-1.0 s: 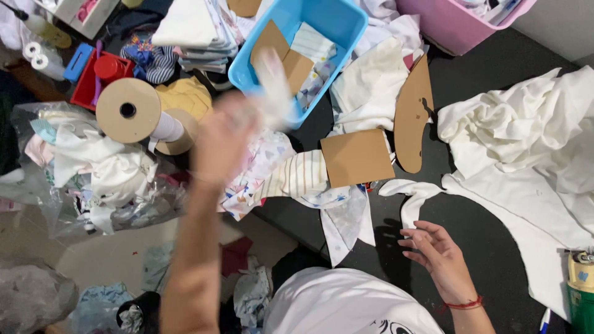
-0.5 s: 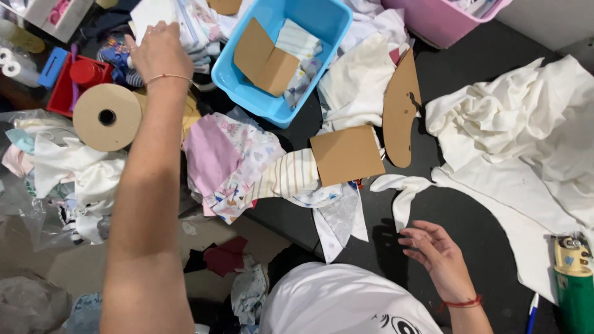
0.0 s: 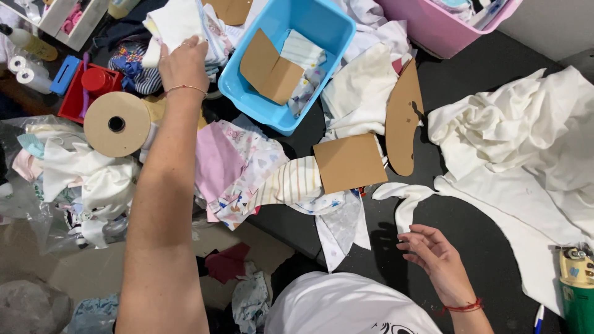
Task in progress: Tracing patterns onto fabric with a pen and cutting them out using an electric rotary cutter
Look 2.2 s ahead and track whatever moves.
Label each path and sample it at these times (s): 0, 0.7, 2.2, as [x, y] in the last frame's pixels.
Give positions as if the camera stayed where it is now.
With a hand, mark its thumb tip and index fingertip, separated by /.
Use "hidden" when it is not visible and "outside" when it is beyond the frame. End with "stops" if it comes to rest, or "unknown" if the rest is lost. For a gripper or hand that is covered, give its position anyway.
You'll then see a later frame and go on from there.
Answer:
folded white fabric piece: [176, 25] [173, 47] [173, 47]
pale patterned triangular fabric piece: [336, 203] [336, 203] [409, 223]
left hand: [194, 71]/[206, 48] [286, 207]/[286, 210] [309, 220]/[313, 230]
right hand: [413, 240]/[410, 229] [406, 239]/[402, 234] [424, 219]/[420, 219]

